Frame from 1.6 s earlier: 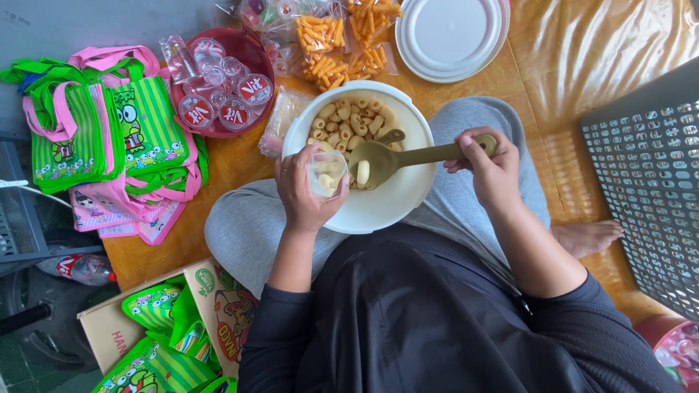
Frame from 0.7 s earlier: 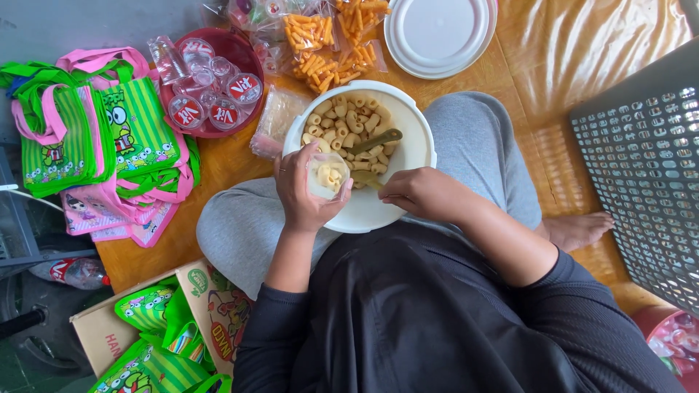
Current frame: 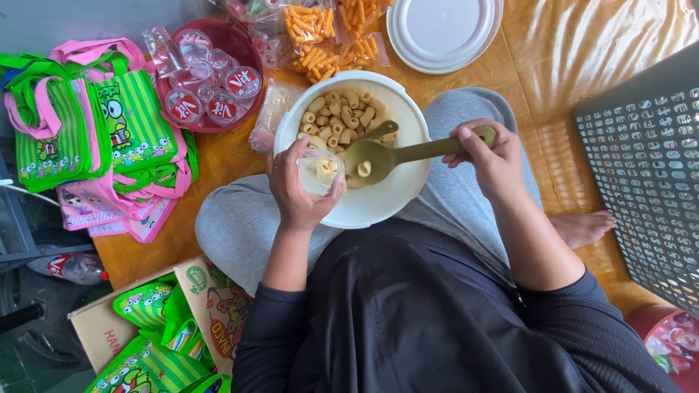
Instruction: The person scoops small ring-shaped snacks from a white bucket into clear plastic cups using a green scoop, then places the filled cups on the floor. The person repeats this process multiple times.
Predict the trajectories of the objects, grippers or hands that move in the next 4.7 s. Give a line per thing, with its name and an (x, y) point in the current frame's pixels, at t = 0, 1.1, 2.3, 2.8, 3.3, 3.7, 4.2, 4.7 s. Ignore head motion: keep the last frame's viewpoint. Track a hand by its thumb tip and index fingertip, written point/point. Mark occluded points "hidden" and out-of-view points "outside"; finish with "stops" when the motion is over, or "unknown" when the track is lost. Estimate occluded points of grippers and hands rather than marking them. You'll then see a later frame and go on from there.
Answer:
large olive green scoop: (404, 154) (366, 181) (389, 152) (378, 169) (395, 167) (420, 137) (391, 156) (384, 173)
left hand: (343, 177)/(307, 139) (348, 179)/(309, 142) (344, 174)/(305, 141) (358, 183)/(322, 145) (352, 182)/(318, 143) (351, 176)/(319, 145) (353, 183)/(320, 143) (355, 186)/(322, 145)
right hand: (459, 130)/(453, 133) (383, 189)/(381, 184) (471, 190)/(462, 176) (394, 180)/(391, 176) (441, 148)/(432, 152) (517, 156)/(496, 154) (424, 174)/(423, 170) (408, 163)/(405, 165)

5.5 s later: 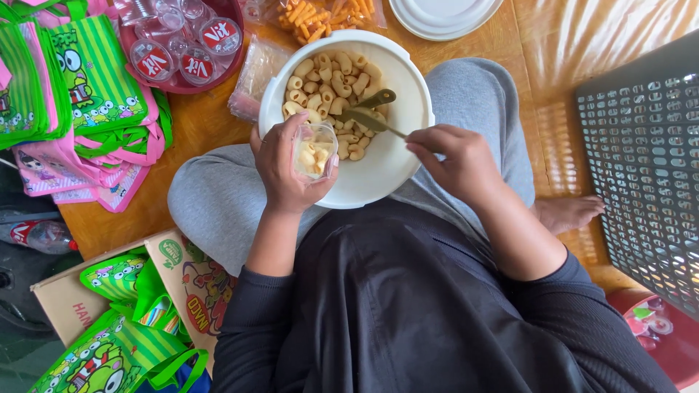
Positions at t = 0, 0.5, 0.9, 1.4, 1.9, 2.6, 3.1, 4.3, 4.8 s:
large olive green scoop: (382, 126) (381, 153) (422, 112) (398, 119) (361, 155) (399, 119) (384, 126) (400, 106) (363, 144)
left hand: (338, 162)/(304, 114) (340, 163)/(310, 118) (333, 156)/(299, 111) (335, 149)/(296, 111) (339, 158)/(305, 119) (331, 153)/(295, 113) (332, 153)/(297, 111) (328, 151)/(293, 109) (340, 155)/(311, 113)
right hand: (411, 143)/(409, 138) (416, 138)/(408, 139) (490, 108)/(476, 111) (457, 144)/(444, 140) (380, 153)/(377, 152) (467, 108)/(455, 113) (418, 136)/(417, 131) (448, 114)/(440, 113) (381, 140)/(378, 138)

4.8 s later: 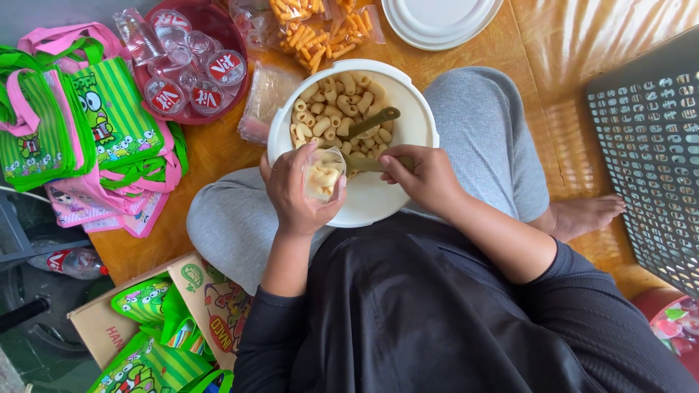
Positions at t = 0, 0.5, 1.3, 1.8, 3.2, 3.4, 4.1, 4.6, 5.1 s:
large olive green scoop: (368, 165) (402, 135) (393, 98) (373, 116) (336, 155) (347, 156) (352, 176) (403, 139) (376, 159)
small clear plastic snack bag: (324, 175) (309, 169) (291, 143) (298, 157) (289, 153) (290, 158) (299, 171) (300, 164) (309, 163)
left hand: (345, 179)/(314, 142) (332, 175)/(297, 138) (314, 147)/(279, 112) (318, 162)/(282, 126) (293, 146)/(264, 109) (303, 158)/(269, 119) (315, 175)/(284, 134) (325, 172)/(290, 136) (333, 166)/(297, 136)
right hand: (385, 161)/(382, 158) (460, 121)/(449, 125) (471, 109)/(459, 107) (407, 129)/(404, 127) (353, 146)/(346, 154) (377, 148)/(368, 153) (373, 179)/(372, 175) (454, 147)/(450, 146) (442, 217)/(434, 214)

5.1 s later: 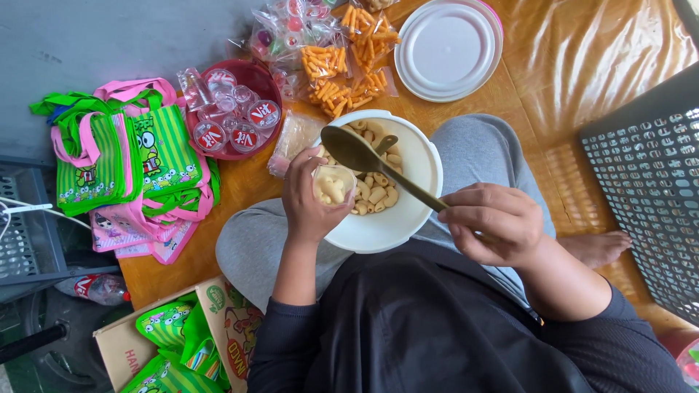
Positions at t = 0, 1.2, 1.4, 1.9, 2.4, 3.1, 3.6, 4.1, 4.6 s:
large olive green scoop: (393, 175) (357, 187) (358, 172) (404, 169) (394, 179) (360, 184) (356, 172) (400, 172) (402, 176)
small clear plastic snack bag: (333, 187) (316, 192) (316, 189) (322, 186) (317, 187) (308, 193) (321, 196) (327, 195) (328, 197)
left hand: (354, 191)/(324, 163) (321, 195)/(297, 162) (326, 198)/(297, 162) (345, 193)/(314, 162) (336, 196)/(308, 164) (318, 197)/(297, 166) (336, 205)/(313, 173) (349, 203)/(322, 173) (351, 201)/(322, 173)
right hand: (450, 222)/(443, 221) (385, 185)/(377, 185) (398, 176)/(390, 175) (460, 201)/(451, 198) (428, 208)/(421, 204) (375, 182)/(369, 186) (393, 171)/(384, 170) (453, 200)/(444, 197) (448, 219)/(435, 213)

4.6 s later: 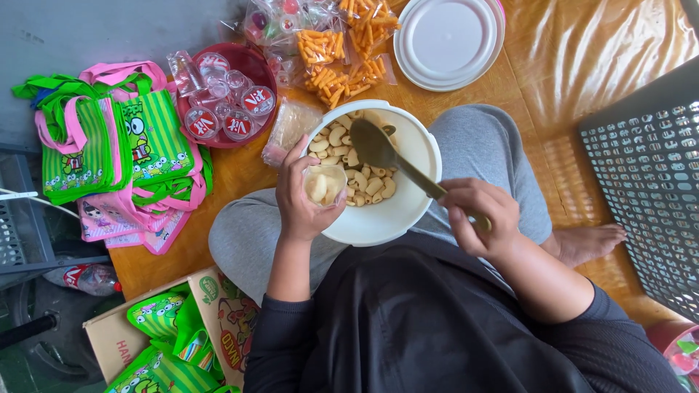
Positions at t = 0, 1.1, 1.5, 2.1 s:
large olive green scoop: (402, 165) (383, 187) (422, 161) (408, 152)
small clear plastic snack bag: (324, 186) (317, 175) (319, 167) (327, 169)
left hand: (348, 190)/(319, 161) (333, 181)/(306, 151) (341, 170)/(307, 144) (350, 173)/(317, 149)
right hand: (448, 209)/(435, 203) (414, 187)/(411, 190) (482, 142)/(466, 158) (462, 185)/(448, 181)

